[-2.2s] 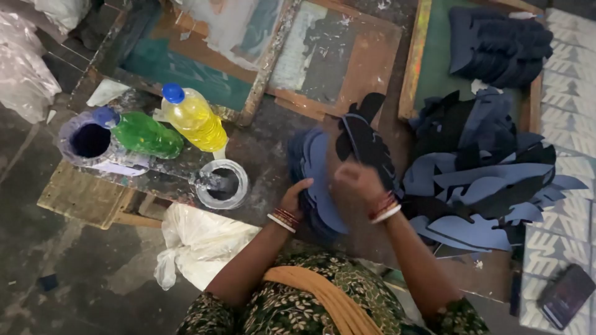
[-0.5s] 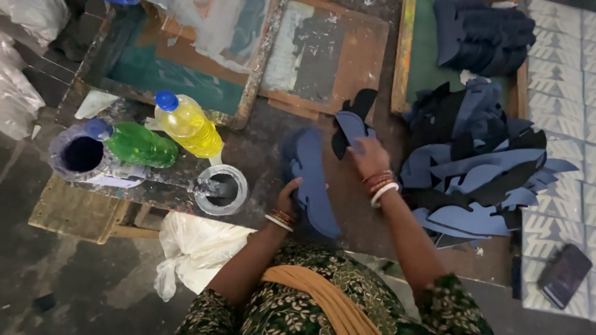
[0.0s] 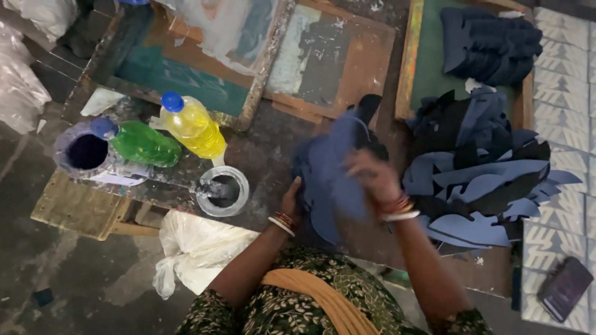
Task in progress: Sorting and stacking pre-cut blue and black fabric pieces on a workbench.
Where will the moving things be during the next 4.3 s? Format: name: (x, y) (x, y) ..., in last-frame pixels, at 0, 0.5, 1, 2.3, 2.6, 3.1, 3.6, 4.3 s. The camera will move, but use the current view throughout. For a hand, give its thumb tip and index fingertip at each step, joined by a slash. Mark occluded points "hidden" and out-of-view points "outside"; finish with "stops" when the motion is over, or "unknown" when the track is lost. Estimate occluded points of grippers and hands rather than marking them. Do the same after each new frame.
stack of blue fabric pieces: (315, 191) (312, 185) (319, 175) (334, 189) (335, 202) (336, 188) (327, 199) (444, 41)
left hand: (300, 176)/(316, 177) (299, 183)/(308, 178) (309, 180)/(318, 178) (315, 199)/(309, 161) (313, 218)/(320, 180) (309, 196)/(309, 161) (305, 204)/(311, 180) (296, 198)/(283, 178)
right hand: (357, 177)/(351, 174) (369, 161)/(379, 157) (327, 183)/(329, 175) (361, 203)/(366, 170) (363, 208)/(361, 183) (360, 208)/(362, 181) (341, 215)/(347, 178) (442, 42)/(462, 38)

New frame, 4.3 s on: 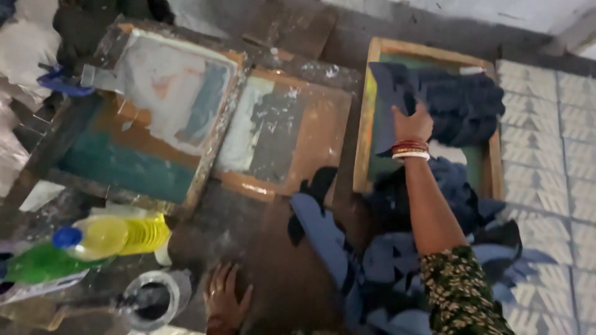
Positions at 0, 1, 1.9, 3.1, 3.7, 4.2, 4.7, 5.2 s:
stack of blue fabric pieces: hidden hidden (265, 305) (251, 275) (248, 261) (272, 275) (272, 297) (270, 266)
left hand: (249, 286)/(234, 263) (245, 290)/(235, 272) (283, 296)/(291, 283) (268, 268)/(270, 256) (267, 273)/(261, 255) (279, 270)/(289, 268) (290, 323)/(294, 287) (278, 274)/(285, 258)
right hand: (392, 106)/(413, 100) (330, 229)/(337, 219) (291, 299)/(283, 285) (320, 284)/(319, 279) (315, 270)/(321, 259) (288, 294)/(287, 290) (301, 288)/(294, 280) (291, 286)/(286, 277)

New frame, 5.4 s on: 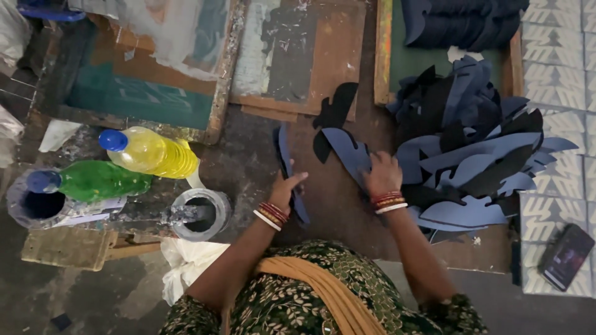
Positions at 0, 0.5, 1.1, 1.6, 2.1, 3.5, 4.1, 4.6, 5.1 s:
stack of blue fabric pieces: (290, 174) (302, 194) (283, 176) (302, 177) (307, 184) (301, 184) (284, 172) (307, 195) (314, 186)
black fabric piece: (336, 108) (336, 108) (325, 101) hidden hidden hidden hidden hidden hidden
blue and black fabric piece: (352, 160) (320, 173) hidden hidden hidden hidden hidden hidden hidden
left hand: (304, 175)/(294, 161) (323, 198)/(320, 188) (292, 182)/(293, 166) (313, 176)/(308, 166) (320, 181)/(314, 175) (313, 187)/(307, 175) (302, 170)/(290, 163) (328, 198)/(324, 189) (324, 187)/(317, 177)
right hand: (364, 170)/(371, 154) (334, 179)/(326, 174) (350, 106)/(354, 99) (350, 170)/(361, 155) (346, 170)/(354, 162) (355, 173)/(362, 163) (363, 180)/(373, 166) (353, 176)/(358, 160) (333, 195)/(331, 191)

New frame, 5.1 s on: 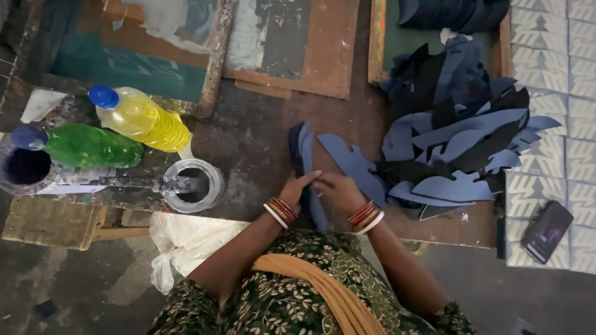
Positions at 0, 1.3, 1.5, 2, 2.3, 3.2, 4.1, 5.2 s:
stack of blue fabric pieces: (305, 172) (291, 171) (310, 171) (297, 170) (285, 171) (262, 154) (304, 160) (308, 155)
blue and black fabric piece: (352, 166) (320, 168) hidden hidden hidden hidden hidden hidden
bunch of blue and black fabric pieces: (456, 163) (456, 163) (456, 163) (454, 168) (494, 166) (393, 166) hidden hidden
left hand: (315, 172)/(308, 163) (301, 172)/(294, 162) (316, 172)/(318, 168) (300, 165)/(300, 168) (288, 163)/(288, 166) (268, 153)/(266, 145) (304, 157)/(314, 152) (311, 155)/(320, 153)
right hand: (324, 181)/(322, 177) (330, 168)/(339, 163) (324, 195)/(329, 177) (420, 207)/(433, 181) (518, 195)/(520, 182) (455, 177)/(460, 173) (394, 110)/(387, 101) (370, 157)/(369, 142)

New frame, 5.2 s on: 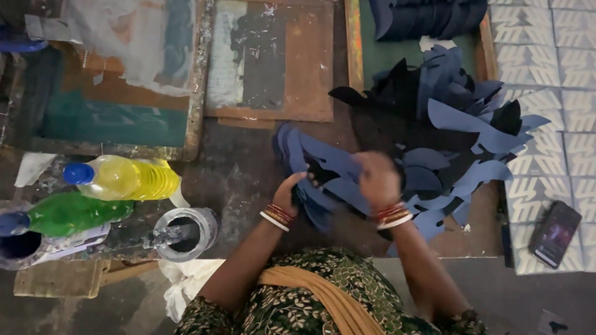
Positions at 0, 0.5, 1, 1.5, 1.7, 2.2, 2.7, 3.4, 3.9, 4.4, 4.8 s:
stack of blue fabric pieces: (300, 175) (312, 174) (294, 173) (284, 188) (291, 190) (285, 186) (288, 188) (281, 195) (274, 194) (276, 199) (291, 200)
left hand: (303, 175)/(312, 171) (320, 176)/(321, 167) (305, 176)/(304, 173) (286, 186)/(289, 181) (298, 189)/(303, 189) (291, 188)/(295, 189) (296, 193)/(303, 194) (289, 199)/(292, 196) (281, 197)/(286, 193) (284, 207)/(279, 197) (297, 205)/(300, 190)
right hand: (362, 170)/(358, 156) (341, 171)/(346, 170) (347, 139)/(352, 128) (341, 171)/(341, 156) (338, 170)/(340, 170) (374, 205)/(373, 194) (336, 177)/(340, 157) (333, 185)/(339, 172) (334, 186)/(339, 174) (321, 209)/(309, 200) (333, 182)/(335, 175)

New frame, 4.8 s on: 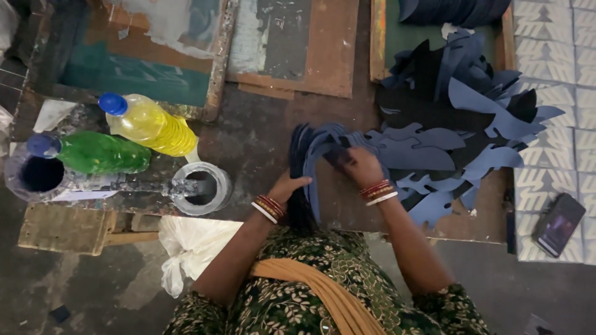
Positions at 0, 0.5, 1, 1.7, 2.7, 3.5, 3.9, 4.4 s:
stack of blue fabric pieces: (302, 175) (296, 167) (302, 167) (296, 166) (305, 166) (310, 165) (320, 168) (313, 165)
large blue fabric piece: hidden hidden hidden (414, 143) (428, 128) (321, 168) (334, 167) (373, 151)
left hand: (308, 179)/(311, 167) (305, 177)/(309, 167) (309, 174)/(314, 164) (298, 171)/(307, 166) (308, 175)/(315, 164) (305, 164)/(326, 163) (324, 178)/(331, 167) (307, 164)/(326, 167)
right hand: (344, 162)/(347, 156) (346, 162)/(360, 149) (334, 164)/(337, 161) (398, 177)/(403, 170) (446, 144)/(459, 133) (419, 192)/(423, 188) (340, 168)/(355, 150) (388, 149)/(386, 140)

